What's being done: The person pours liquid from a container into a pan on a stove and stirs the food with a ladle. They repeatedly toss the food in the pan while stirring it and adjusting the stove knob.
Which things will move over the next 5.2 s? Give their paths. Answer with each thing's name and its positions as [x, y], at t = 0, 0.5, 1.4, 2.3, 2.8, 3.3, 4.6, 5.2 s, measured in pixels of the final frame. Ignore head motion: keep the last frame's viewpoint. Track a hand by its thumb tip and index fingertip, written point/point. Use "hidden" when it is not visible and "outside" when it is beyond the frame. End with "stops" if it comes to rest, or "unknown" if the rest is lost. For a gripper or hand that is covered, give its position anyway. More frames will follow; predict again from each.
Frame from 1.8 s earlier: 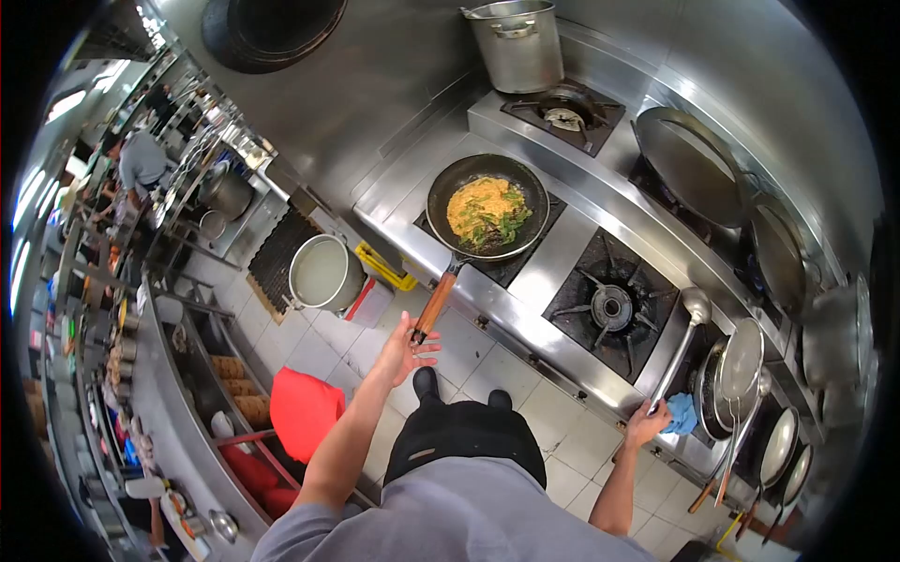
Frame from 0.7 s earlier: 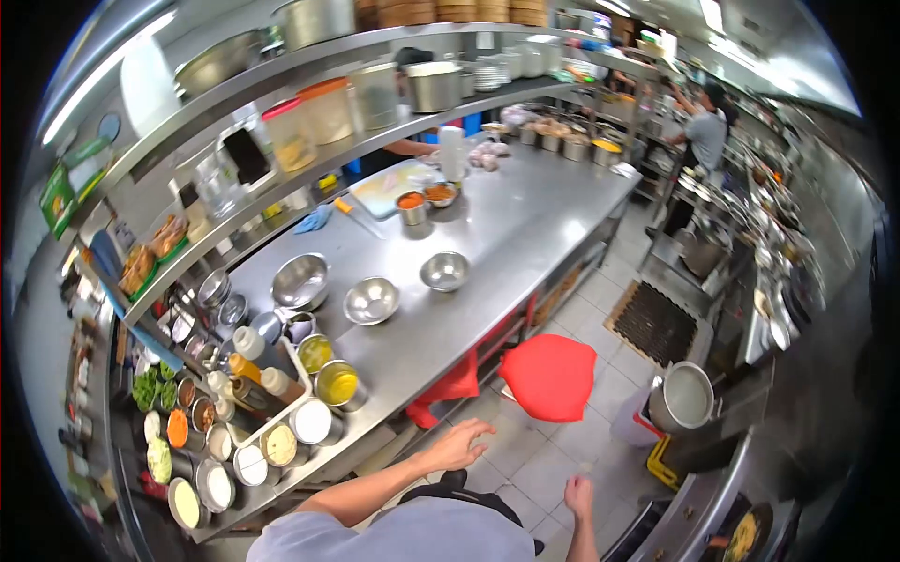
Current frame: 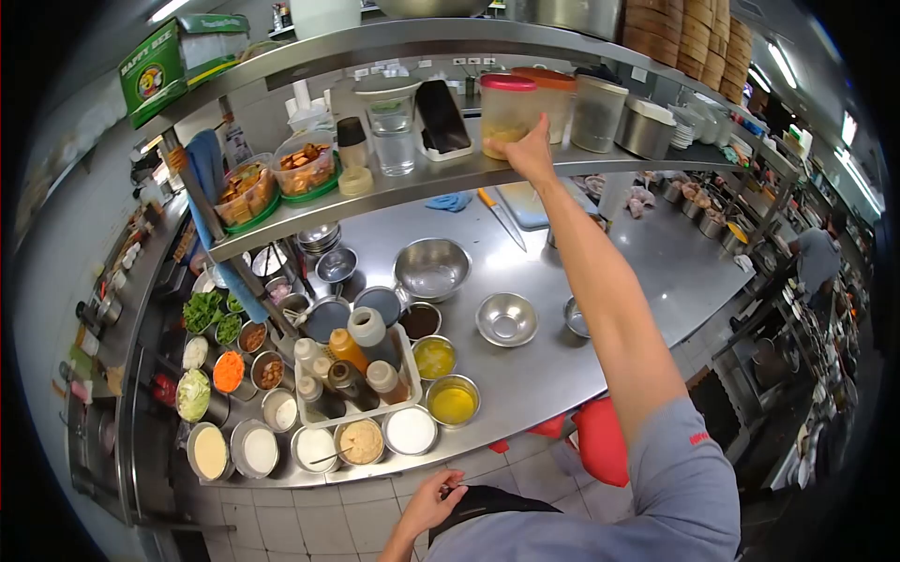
translucent plastic container: [508, 121] [597, 274] outside hidden hidden hidden [687, 513] [583, 361]
round pink lid: [508, 83] [608, 229] hidden [717, 528] [706, 543] outside [613, 456] [522, 379]
left hand: [464, 487]/[461, 474] [488, 459]/[472, 416] unknown
right hand: [490, 138]/[544, 109] [586, 318]/[600, 258] unknown

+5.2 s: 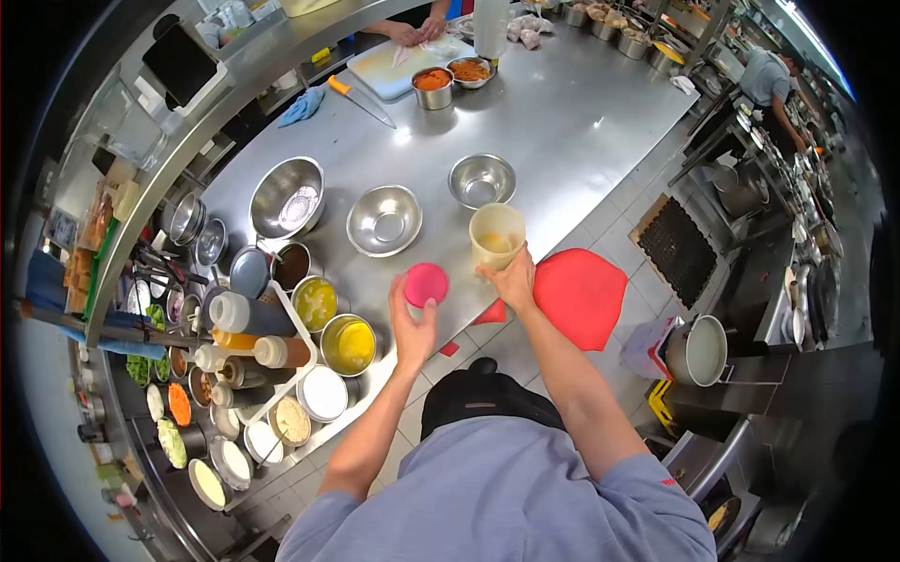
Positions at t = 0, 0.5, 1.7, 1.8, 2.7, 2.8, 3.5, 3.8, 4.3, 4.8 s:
translucent plastic container: [496, 237] [466, 234] hidden hidden hidden hidden hidden hidden hidden hidden
round pink lid: [425, 285] [406, 275] hidden hidden hidden hidden hidden hidden hidden hidden
left hand: [419, 298]/[396, 274] [486, 393]/[480, 402] [695, 530]/[698, 526] [703, 526]/[705, 522] [711, 524]/[714, 520] [715, 528]/[718, 523] [707, 523]/[710, 520] [708, 521]/[711, 519] [712, 524]/[714, 521] [707, 515]/[707, 512]
right hand: [483, 264]/[511, 231] [563, 473]/[556, 482] outside outside outside outside outside outside outside outside

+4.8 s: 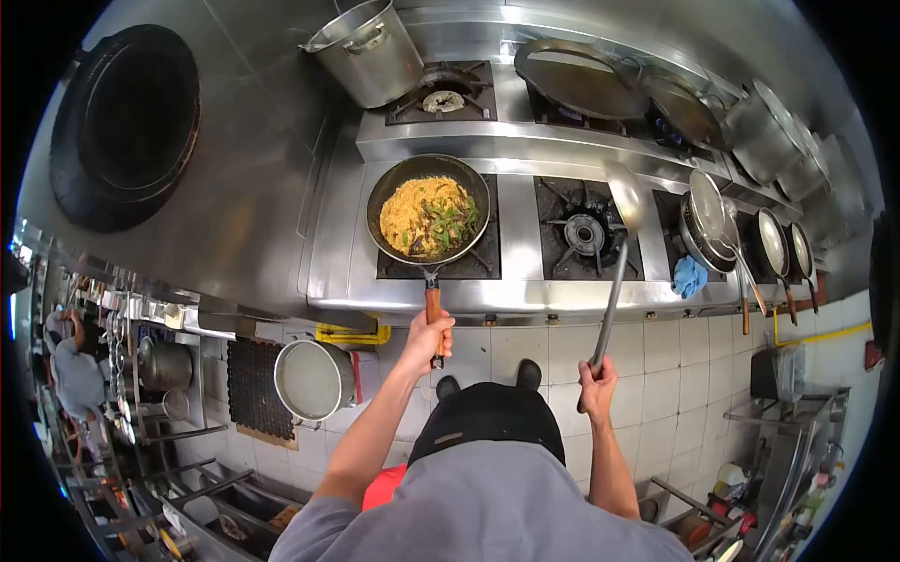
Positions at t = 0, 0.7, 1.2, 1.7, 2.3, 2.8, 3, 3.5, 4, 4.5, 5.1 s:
frying pan with wooden handle: [429, 212] [426, 210] [426, 210] [426, 210] [426, 210] [426, 210] [426, 210] [426, 210] [426, 210] [427, 231] [437, 244]
long metal ladle: [615, 292] [587, 463] [572, 513] [574, 503] [566, 506] [567, 502] [565, 503] [566, 503] [591, 474] [592, 341] [551, 269]
stove control knob: hidden [439, 324] [420, 314] [407, 311] [409, 311] [414, 312] [417, 314] [420, 313] [427, 319] stops
left hand: [452, 315]/[446, 311] [427, 335]/[433, 344] [435, 316]/[415, 306] [422, 310]/[408, 313] [420, 310]/[407, 310] [427, 312]/[411, 312] [430, 313]/[413, 313] [433, 314]/[411, 311] [419, 309]/[434, 315] [454, 327]/[451, 330] [474, 335]/[471, 347]
right hand: [583, 359]/[588, 368] [572, 480]/[573, 487] [560, 524]/[561, 529] [564, 515]/[562, 520] [554, 518]/[555, 523] [555, 516]/[552, 523] [553, 516]/[550, 523] [554, 516]/[551, 522] [574, 495]/[571, 504] [571, 392]/[574, 409] [603, 287]/[598, 274]

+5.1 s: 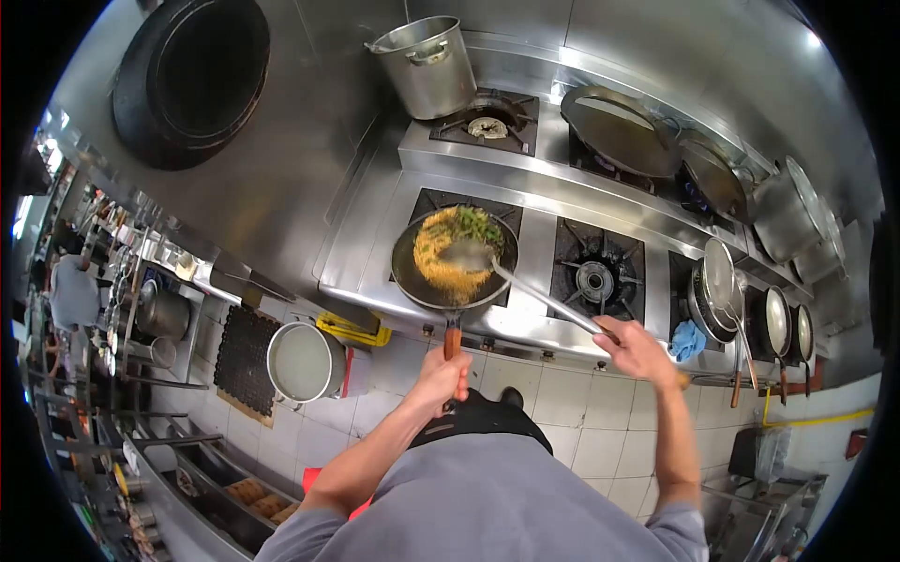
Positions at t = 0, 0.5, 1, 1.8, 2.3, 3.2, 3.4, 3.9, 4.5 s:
frying pan with wooden handle: [454, 260] [460, 230] [456, 214] [455, 251] [456, 243] [457, 232] stops
long metal ladle: [554, 303] [567, 291] [544, 267] [542, 295] [529, 305] [587, 314] [638, 310] [662, 313] [657, 330]
left hand: [470, 349]/[464, 360] [471, 317]/[465, 325] [466, 318]/[460, 322] [465, 344]/[460, 343] [464, 340]/[460, 338] [422, 325]/[435, 330] [436, 399]/[417, 400] [419, 454]/[415, 452] [361, 461]/[362, 456]
right hand: [599, 329]/[597, 316] [602, 309]/[602, 294] [576, 293]/[579, 280] [573, 336]/[579, 321] [531, 344]/[539, 349] [578, 356]/[580, 366] [630, 354]/[633, 352] [657, 340]/[671, 330] [522, 463]/[526, 461]

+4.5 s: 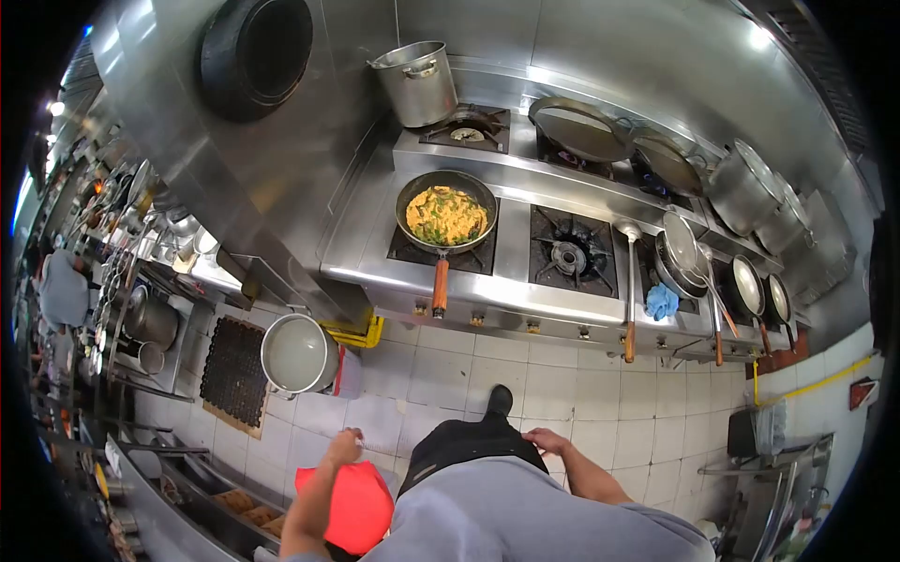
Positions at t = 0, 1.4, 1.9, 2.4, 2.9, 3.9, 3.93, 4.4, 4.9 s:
long metal ladle: [630, 291] [630, 291] [628, 279] [608, 258] [583, 274] [569, 262] [569, 261] [556, 294] [586, 370]
left hand: [359, 439]/[360, 435] [407, 314]/[414, 324] [470, 273]/[468, 279] [474, 294]/[471, 303] [461, 287]/[456, 290] [443, 276]/[451, 286] [438, 279]/[448, 289] [385, 417]/[380, 422] [384, 395]/[384, 393]
right hand: [521, 430]/[524, 434] [628, 352]/[641, 344] [613, 327]/[619, 326] [596, 320]/[601, 324] [574, 341]/[580, 345] [548, 319]/[553, 328] [547, 318]/[552, 328] [538, 340]/[545, 354] [556, 398]/[554, 412]

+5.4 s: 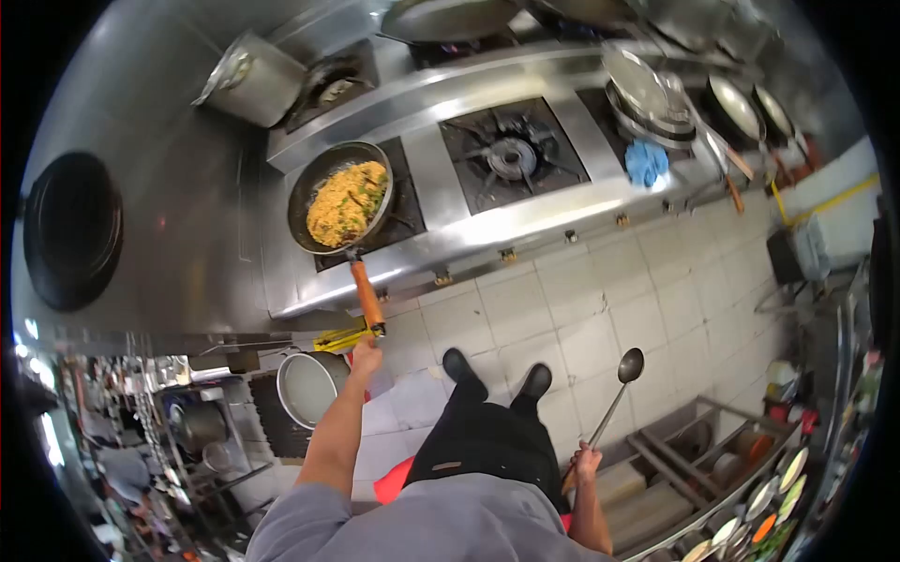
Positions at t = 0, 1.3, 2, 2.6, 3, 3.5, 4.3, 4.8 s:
long metal ladle: [603, 423] [598, 457] [597, 460] [593, 451] [597, 451] [593, 452] [583, 362] [457, 238]
left hand: [378, 340]/[370, 331] [400, 307]/[375, 294] [400, 303]/[377, 292] [396, 303]/[375, 292] [397, 305]/[375, 292] [401, 305]/[379, 290] [348, 301]/[367, 297] [376, 281]/[375, 287]
right hand: [582, 437]/[582, 443] [582, 473]/[582, 477] [578, 476]/[578, 480] [577, 467]/[578, 472] [580, 467]/[581, 472] [576, 468]/[577, 472] [583, 412]/[590, 422] [489, 309]/[508, 321]

